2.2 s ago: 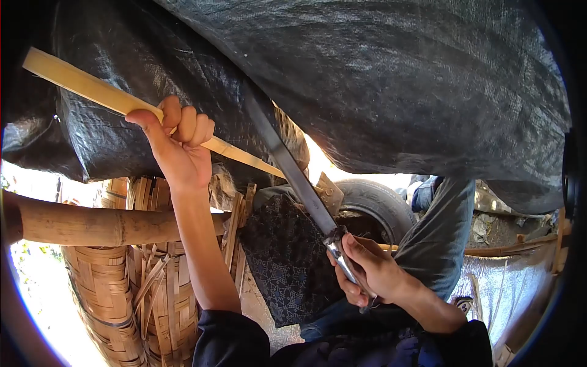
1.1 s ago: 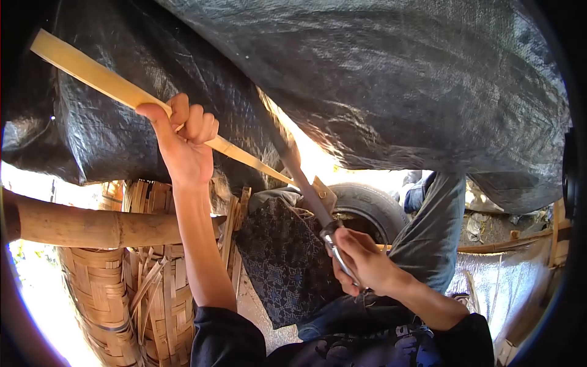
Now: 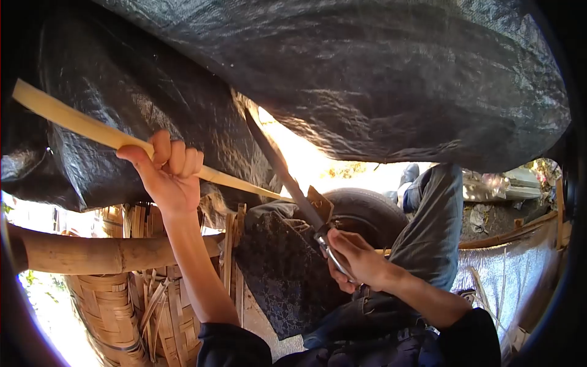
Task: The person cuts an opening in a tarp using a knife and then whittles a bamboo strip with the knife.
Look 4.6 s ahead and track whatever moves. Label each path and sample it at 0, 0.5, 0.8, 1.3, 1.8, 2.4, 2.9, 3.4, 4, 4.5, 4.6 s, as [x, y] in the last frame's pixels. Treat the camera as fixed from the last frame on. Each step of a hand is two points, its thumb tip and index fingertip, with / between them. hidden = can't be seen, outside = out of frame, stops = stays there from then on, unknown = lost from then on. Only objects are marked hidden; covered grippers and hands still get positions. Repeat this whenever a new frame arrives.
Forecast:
long bamboo strip: [152, 157] [150, 158] [173, 172] [181, 183] [165, 199] [184, 192] [177, 202] [187, 202] [180, 191] [170, 183] [170, 180]
long knife with metal handle: [307, 209] [310, 211] [307, 224] [313, 215] [288, 198] [305, 217] [292, 192] [295, 185] [313, 196] [291, 196] [291, 183]
right hand: [334, 229]/[331, 258] [339, 243]/[331, 269] [335, 244]/[333, 273] [332, 268]/[337, 255] [315, 275]/[326, 269] [324, 267]/[327, 261] [326, 263]/[324, 252] [331, 255]/[329, 238] [345, 264]/[346, 253] [335, 255]/[337, 250] [336, 253]/[340, 249]

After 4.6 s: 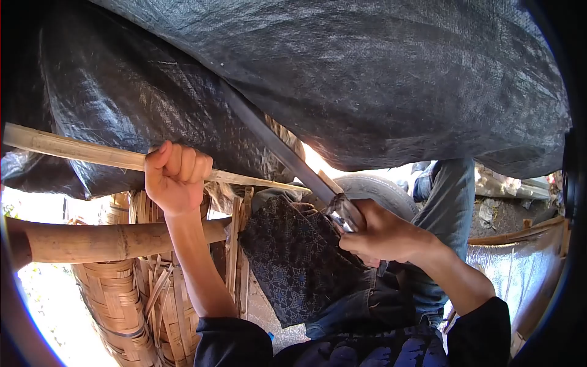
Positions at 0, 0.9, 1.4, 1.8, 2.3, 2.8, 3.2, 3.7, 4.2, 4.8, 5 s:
long bamboo strip: [169, 166] [160, 161] [151, 159] [151, 157] [148, 150] [136, 140] [132, 149] [129, 160] [130, 178] [133, 169] [133, 173]
long knife with metal handle: [298, 168] [303, 204] [311, 201] [319, 207] [325, 203] [312, 202] [287, 212] [305, 213] [280, 198] [285, 199] [282, 190]
left hand: [161, 143]/[166, 177] [165, 138]/[167, 174] [168, 135]/[168, 170] [166, 133]/[166, 167] [156, 126]/[167, 162] [119, 149]/[152, 141] [126, 150]/[152, 143] [130, 164]/[160, 157] [130, 175]/[160, 180] [129, 171]/[162, 175] [129, 178]/[162, 180]
right hand: [344, 244]/[348, 240] [333, 256]/[336, 249] [342, 250]/[346, 240] [342, 252]/[343, 247] [349, 256]/[355, 253] [347, 276]/[354, 258] [317, 281]/[322, 274] [341, 293]/[347, 269] [308, 281]/[311, 269] [319, 280]/[329, 261] [323, 274]/[334, 249]

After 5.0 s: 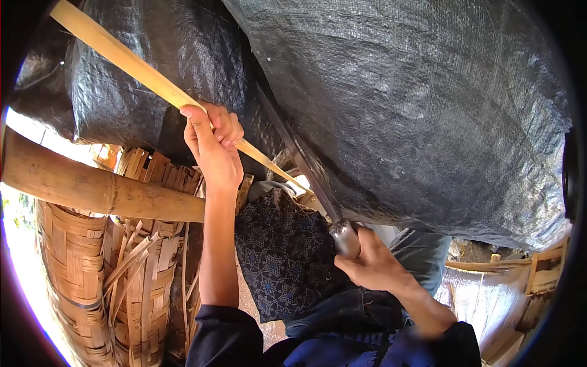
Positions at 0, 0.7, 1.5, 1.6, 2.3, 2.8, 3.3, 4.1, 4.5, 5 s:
long bamboo strip: [187, 105] [194, 104] [230, 155] [238, 156] [260, 136] [264, 132] [269, 135] [278, 133] [274, 134] [264, 131]
long knife with metal handle: [309, 176] [320, 206] [319, 205] [326, 187] [336, 190] [329, 188] [328, 174] [335, 164] [330, 169] [325, 179]
left hand: [182, 107]/[215, 125] [183, 107]/[215, 130] [226, 134]/[212, 161] [235, 136]/[218, 161] [264, 114]/[237, 139] [258, 102]/[241, 136] [267, 107]/[246, 140] [278, 107]/[251, 137] [274, 109]/[248, 137] [270, 110]/[245, 137]
right hand: [336, 260]/[345, 240] [332, 260]/[338, 255] [345, 260]/[348, 256] [355, 250]/[357, 247] [359, 243]/[360, 239] [350, 240]/[357, 236] [354, 236]/[356, 222] [357, 225]/[356, 225] [352, 229]/[349, 228] [344, 235]/[342, 234]

